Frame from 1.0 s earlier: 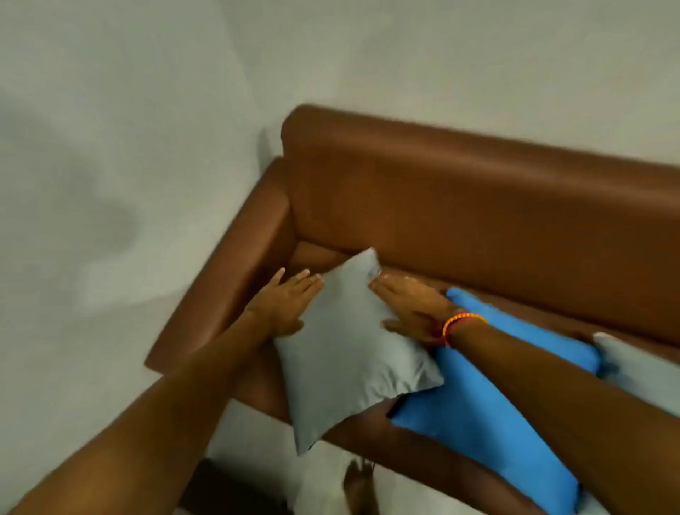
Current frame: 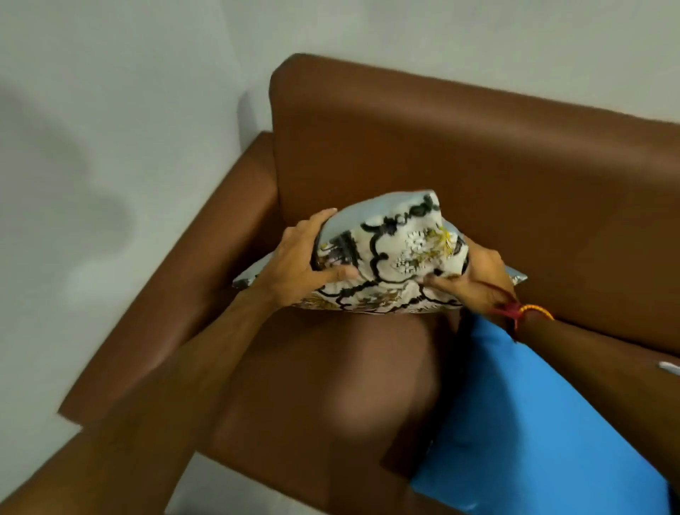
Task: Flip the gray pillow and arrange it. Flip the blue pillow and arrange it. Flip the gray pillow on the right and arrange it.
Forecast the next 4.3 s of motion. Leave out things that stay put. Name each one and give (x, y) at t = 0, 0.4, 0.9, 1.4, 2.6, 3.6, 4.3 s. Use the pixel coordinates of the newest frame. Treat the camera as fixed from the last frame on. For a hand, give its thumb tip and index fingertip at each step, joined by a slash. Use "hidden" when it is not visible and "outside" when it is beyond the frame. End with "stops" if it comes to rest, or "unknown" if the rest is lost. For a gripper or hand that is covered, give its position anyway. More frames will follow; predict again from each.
gray and cream floral pillow: (382, 260) (384, 223) (371, 239) (365, 237) stops
blue patterned pillow: (537, 435) (537, 435) (537, 435) (537, 435) (557, 325) (570, 275) (558, 282)
gray and cream floral pillow: (669, 368) (669, 368) (669, 368) (669, 368) (669, 368) (669, 368) outside
left hand: (358, 273)/(336, 215) (363, 214)/(334, 188) (349, 217)/(327, 204) (434, 315)/(425, 273) (645, 378)/(572, 290) (637, 269)/(600, 241) outside
right hand: (416, 279)/(437, 237) (420, 216)/(437, 203) (404, 223)/(428, 224) (488, 343)/(504, 282) outside/(677, 318) outside outside

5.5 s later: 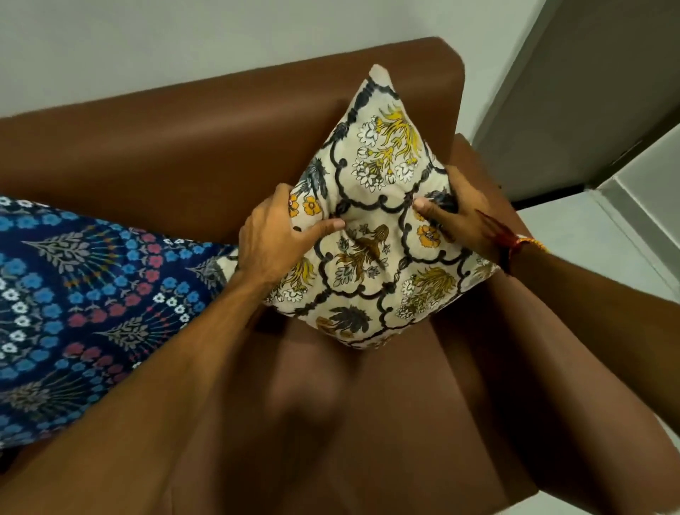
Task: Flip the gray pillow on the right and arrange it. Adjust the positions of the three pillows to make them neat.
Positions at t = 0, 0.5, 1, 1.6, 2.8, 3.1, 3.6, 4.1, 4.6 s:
blue patterned pillow: (80, 308) (80, 308) (83, 350) (90, 343) (102, 316) stops
left hand: (346, 220)/(295, 208) (107, 210)/(29, 190) outside outside (375, 244)/(358, 197) (344, 221)/(303, 176) (100, 302)/(49, 259) (19, 313)/outside outside
right hand: (412, 201)/(423, 172) (299, 242)/(304, 196) (198, 287)/(210, 265) (232, 291)/(227, 307) (383, 231)/(395, 185) (430, 212)/(448, 173) (145, 319)/(137, 268) (154, 277)/(171, 233) outside

